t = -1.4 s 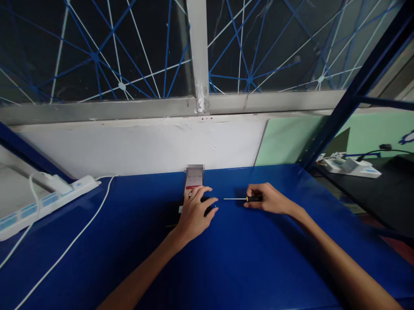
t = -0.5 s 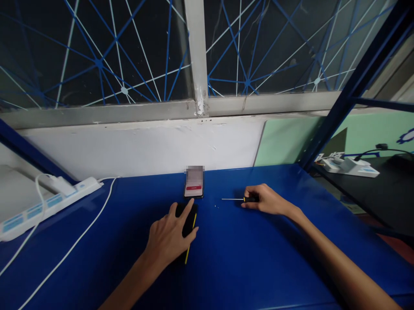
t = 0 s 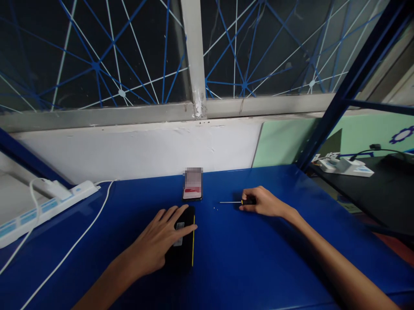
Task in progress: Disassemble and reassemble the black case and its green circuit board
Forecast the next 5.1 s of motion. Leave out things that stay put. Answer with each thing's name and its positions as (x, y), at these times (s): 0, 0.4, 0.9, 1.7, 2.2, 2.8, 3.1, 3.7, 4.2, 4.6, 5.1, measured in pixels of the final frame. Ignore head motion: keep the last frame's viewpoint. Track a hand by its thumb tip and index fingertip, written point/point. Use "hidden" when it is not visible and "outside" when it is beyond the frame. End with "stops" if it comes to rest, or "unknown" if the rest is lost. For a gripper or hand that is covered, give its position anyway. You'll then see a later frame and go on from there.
black metal case: (181, 237) (191, 236) (201, 229) (201, 224) (202, 224) (200, 225) stops
black and yellow screwdriver: (243, 202) (242, 201) (242, 209) (242, 207) (242, 208) (240, 207) stops
left hand: (154, 247)/(197, 226) (182, 247)/(198, 218) (215, 252)/(221, 213) (217, 240)/(216, 210) (216, 241)/(216, 210) (214, 240)/(213, 210) (214, 240)/(214, 210) (214, 241)/(213, 210) (214, 241)/(213, 211) (214, 241)/(213, 210) (213, 238)/(212, 209)
right hand: (242, 208)/(248, 205) (239, 208)/(247, 208) (237, 210)/(254, 216) (237, 209)/(253, 216) (237, 209)/(252, 215) (238, 213)/(245, 217) (234, 208)/(249, 218) (235, 209)/(242, 214) (236, 217)/(242, 210) (237, 208)/(241, 212) (235, 214)/(239, 210)

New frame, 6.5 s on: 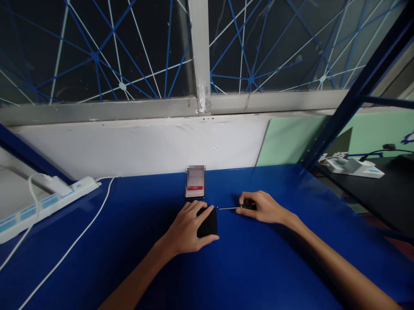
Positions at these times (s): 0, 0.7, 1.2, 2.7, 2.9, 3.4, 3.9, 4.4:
left hand: (218, 238)/(216, 208) (218, 238)/(216, 208) (217, 238)/(216, 208) (217, 237)/(217, 208) (218, 238)/(216, 208) (218, 243)/(224, 214) (222, 246)/(226, 212) (219, 234)/(220, 208)
right hand: (238, 211)/(243, 207) (239, 210)/(242, 206) (241, 213)/(246, 208) (240, 213)/(243, 207) (240, 208)/(245, 208) (243, 211)/(248, 208) (247, 208)/(251, 206) (244, 212)/(251, 213)

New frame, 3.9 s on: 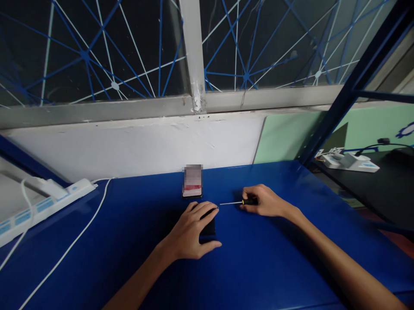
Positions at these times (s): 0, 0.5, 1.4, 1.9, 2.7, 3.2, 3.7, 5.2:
black metal case: (202, 225) (202, 223) (196, 214) stops
black and yellow screwdriver: (243, 202) (244, 203) (238, 210) (238, 210) (237, 213) stops
left hand: (219, 244)/(223, 211) (216, 233)/(217, 207) (211, 222)/(211, 198) (211, 222)/(212, 199) (210, 222)/(213, 200) (211, 224)/(215, 203) (210, 224)/(215, 202) (209, 224)/(215, 210)
right hand: (244, 206)/(248, 203) (241, 209)/(248, 211) (236, 216)/(245, 221) (236, 215)/(243, 220) (234, 212)/(245, 223) (233, 225)/(241, 217) (233, 220)/(242, 217) (237, 219)/(240, 216)

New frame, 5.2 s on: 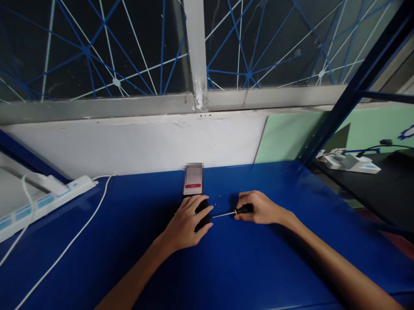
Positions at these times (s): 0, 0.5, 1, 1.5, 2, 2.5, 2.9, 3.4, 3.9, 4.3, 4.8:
black metal case: (197, 214) (196, 213) (197, 213) (197, 213) (196, 213) (196, 213) (196, 213) (195, 212) (196, 212) (207, 211) (200, 216)
black and yellow screwdriver: (236, 212) (236, 211) (236, 213) (237, 211) (238, 210) (237, 213) (237, 211) (239, 209) (244, 199) stops
left hand: (210, 222)/(216, 208) (209, 223)/(216, 209) (209, 222)/(216, 210) (212, 221)/(215, 211) (209, 221)/(216, 219) (210, 220)/(215, 219) (210, 220)/(215, 219) (213, 213)/(217, 216) (204, 223)/(210, 199) (216, 220)/(219, 200) (204, 231)/(210, 202)
right hand: (237, 218)/(240, 215) (235, 215)/(237, 212) (236, 220)/(239, 212) (237, 218)/(241, 211) (236, 215)/(240, 213) (237, 221)/(242, 213) (239, 218)/(243, 213) (243, 213)/(245, 208) (248, 204)/(251, 201) stops

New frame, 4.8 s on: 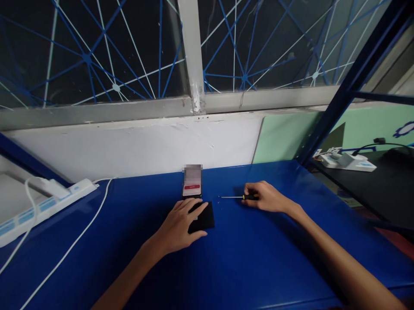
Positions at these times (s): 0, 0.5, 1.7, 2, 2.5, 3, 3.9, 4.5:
black metal case: (199, 216) (200, 213) (203, 207) (203, 207) (203, 207) (203, 208) stops
left hand: (203, 231)/(209, 203) (199, 224)/(202, 205) (196, 219)/(200, 208) (194, 219)/(195, 209) (195, 217)/(194, 209) (197, 220)/(194, 210) (201, 225)/(196, 208) (191, 241)/(193, 223)
right hand: (245, 201)/(249, 199) (242, 197)/(245, 195) (225, 211)/(224, 189) (220, 228)/(215, 204) (222, 227)/(217, 204) (221, 229)/(217, 205) (220, 233)/(217, 204) (222, 239)/(221, 219)

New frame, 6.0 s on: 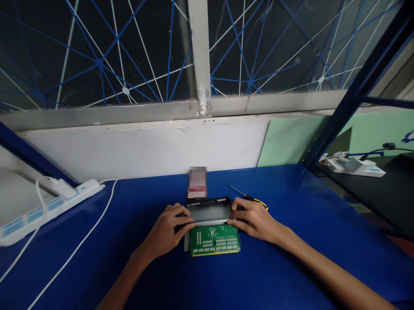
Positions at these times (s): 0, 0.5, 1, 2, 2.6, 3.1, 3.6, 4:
black and yellow screwdriver: (250, 198) (250, 198) (248, 197) (233, 195) (231, 199) stops
left hand: (192, 223)/(196, 226) (190, 223)/(194, 226) (190, 221)/(195, 223) (229, 214)/(234, 212) (228, 219)/(232, 221) stops
right hand: (230, 223)/(231, 222) (228, 220)/(232, 218) (246, 196)/(252, 191) (228, 196)/(239, 198) (226, 204)/(235, 205) (222, 210)/(231, 207) (222, 211)/(221, 193) (223, 209)/(228, 208)

